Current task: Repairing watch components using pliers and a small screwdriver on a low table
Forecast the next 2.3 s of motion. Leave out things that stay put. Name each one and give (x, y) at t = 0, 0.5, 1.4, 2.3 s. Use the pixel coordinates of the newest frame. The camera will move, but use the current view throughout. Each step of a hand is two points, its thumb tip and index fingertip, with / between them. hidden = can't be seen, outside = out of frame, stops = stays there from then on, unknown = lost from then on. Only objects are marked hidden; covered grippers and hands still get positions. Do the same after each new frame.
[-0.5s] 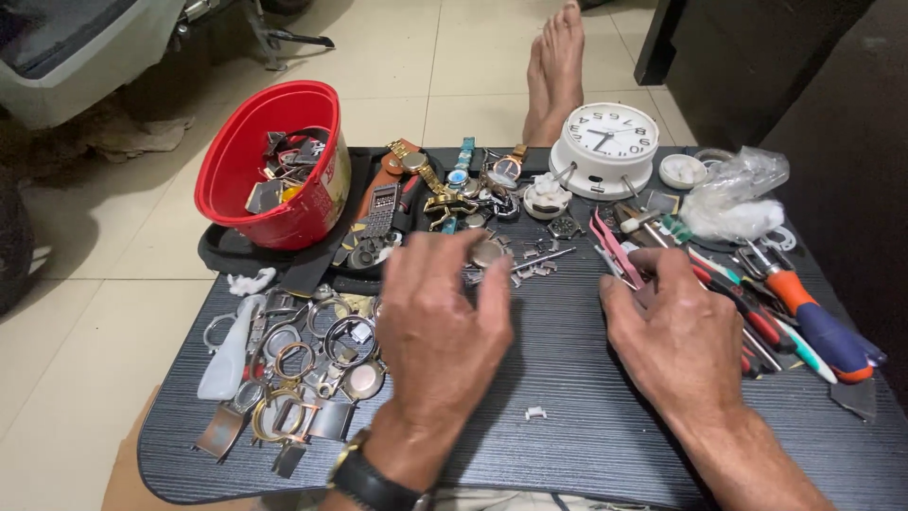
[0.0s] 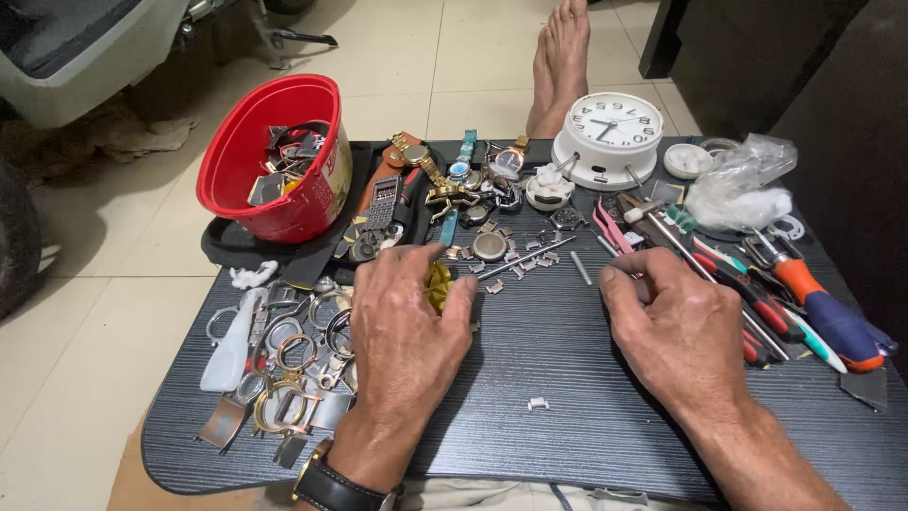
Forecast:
left hand: (464, 285)/(439, 251) (476, 284)/(445, 247) (463, 295)/(415, 245) (439, 193)/(438, 178)
right hand: (613, 280)/(617, 276) (574, 280)/(601, 274) (535, 277)/(542, 265) (603, 269)/(604, 272)

